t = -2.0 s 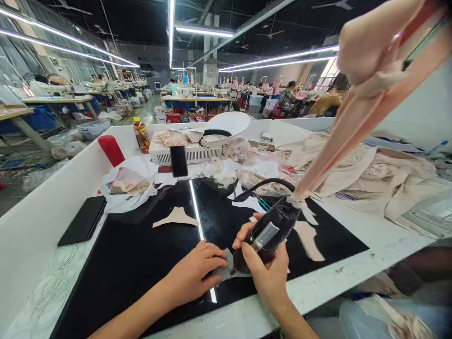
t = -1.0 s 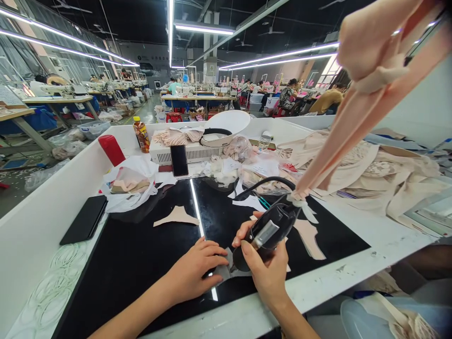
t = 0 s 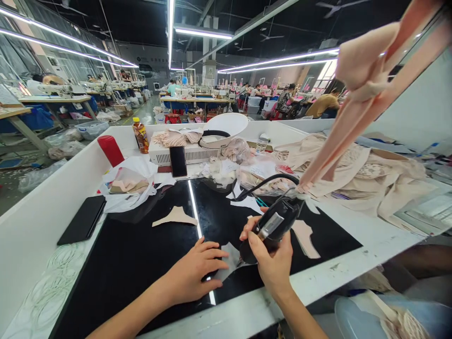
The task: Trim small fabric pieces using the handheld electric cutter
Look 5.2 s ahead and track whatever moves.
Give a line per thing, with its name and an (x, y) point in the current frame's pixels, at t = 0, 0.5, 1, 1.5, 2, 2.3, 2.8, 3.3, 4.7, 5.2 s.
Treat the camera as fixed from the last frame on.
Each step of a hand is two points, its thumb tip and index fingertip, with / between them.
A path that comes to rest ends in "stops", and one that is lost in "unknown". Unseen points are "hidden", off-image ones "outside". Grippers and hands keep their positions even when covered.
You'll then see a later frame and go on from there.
black handheld electric cutter: (275, 225) (272, 229) (270, 235) (267, 240) (286, 231) (289, 228) (288, 230) (293, 229) (282, 207) (257, 191)
grey sheer fabric piece: (229, 261) (227, 262) (225, 265) (222, 273) (229, 264) (230, 263) (231, 264) (233, 265) hidden hidden
left hand: (217, 287)/(231, 272) (221, 290)/(234, 271) (223, 297)/(233, 273) (227, 303)/(235, 272) (226, 290)/(223, 275) (227, 297)/(234, 275) (226, 296)/(235, 278) (224, 294)/(234, 277) unknown
right hand: (248, 230)/(261, 212) (244, 236)/(257, 217) (240, 241)/(254, 221) (236, 250)/(251, 224) (257, 234)/(272, 216) (258, 233)/(274, 215) (259, 234)/(273, 216) (265, 230)/(278, 216) (273, 227)/(292, 212) unknown

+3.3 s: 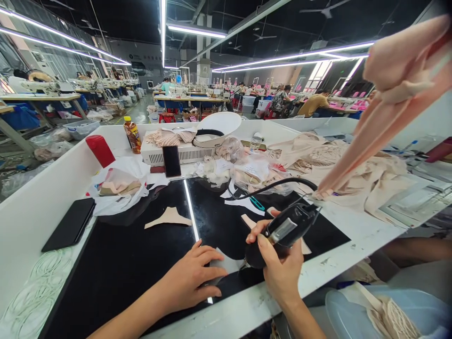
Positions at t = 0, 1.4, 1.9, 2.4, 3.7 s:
black handheld electric cutter: (286, 229) (276, 207) (253, 195) stops
grey sheer fabric piece: (227, 266) hidden hidden (206, 259) (172, 218)
right hand: (258, 231)/(272, 216) (266, 226)/(285, 211) unknown

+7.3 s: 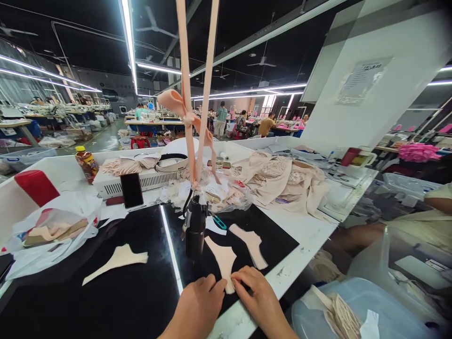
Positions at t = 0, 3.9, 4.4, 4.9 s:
grey sheer fabric piece: hidden (198, 330) (188, 321) (184, 322)
left hand: (216, 291)/(224, 284) (194, 325)/(189, 322) (187, 315)/(188, 310) (185, 306)/(182, 310)
right hand: (233, 278)/(230, 286) (207, 306)/(206, 288) (196, 319)/(196, 326) (195, 321)/(197, 329)

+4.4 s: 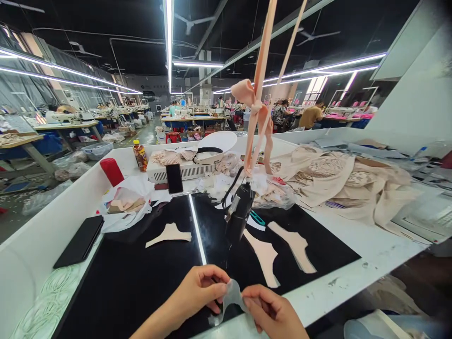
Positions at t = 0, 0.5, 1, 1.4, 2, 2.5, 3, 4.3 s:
grey sheer fabric piece: (232, 296) (228, 295) (223, 288) (220, 286) (218, 295) (223, 316) (212, 282) (221, 274)
left hand: (233, 290)/(231, 287) (231, 282)/(224, 286) (219, 271)/(212, 276) (214, 270)/(208, 270) (220, 268)/(213, 274) (225, 294)/(223, 302) (210, 255)/(210, 265) (210, 268)/(217, 268)
right hand: (240, 296)/(238, 303) (239, 297)/(239, 305) (247, 288)/(245, 301) (241, 295)/(244, 305) (239, 315)/(236, 324) (239, 294)/(226, 295) (231, 284)/(227, 290) (280, 236)/(281, 232)

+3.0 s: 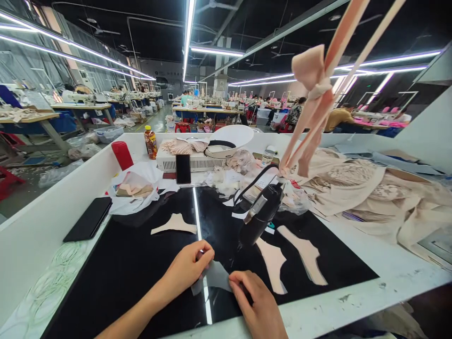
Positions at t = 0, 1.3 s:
grey sheer fabric piece: (215, 277) (225, 270)
left hand: (215, 249)/(214, 259) (215, 262)/(220, 263)
right hand: (234, 281)/(230, 287) (288, 240)/(290, 237)

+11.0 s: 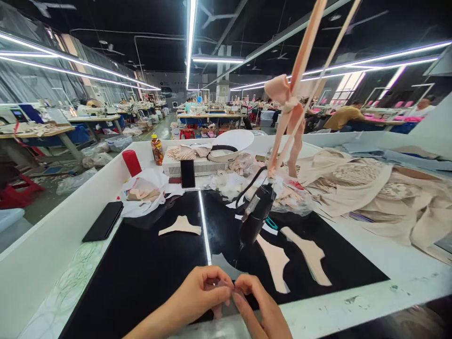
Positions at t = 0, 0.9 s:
left hand: (237, 292)/(232, 293) (214, 265)/(213, 264)

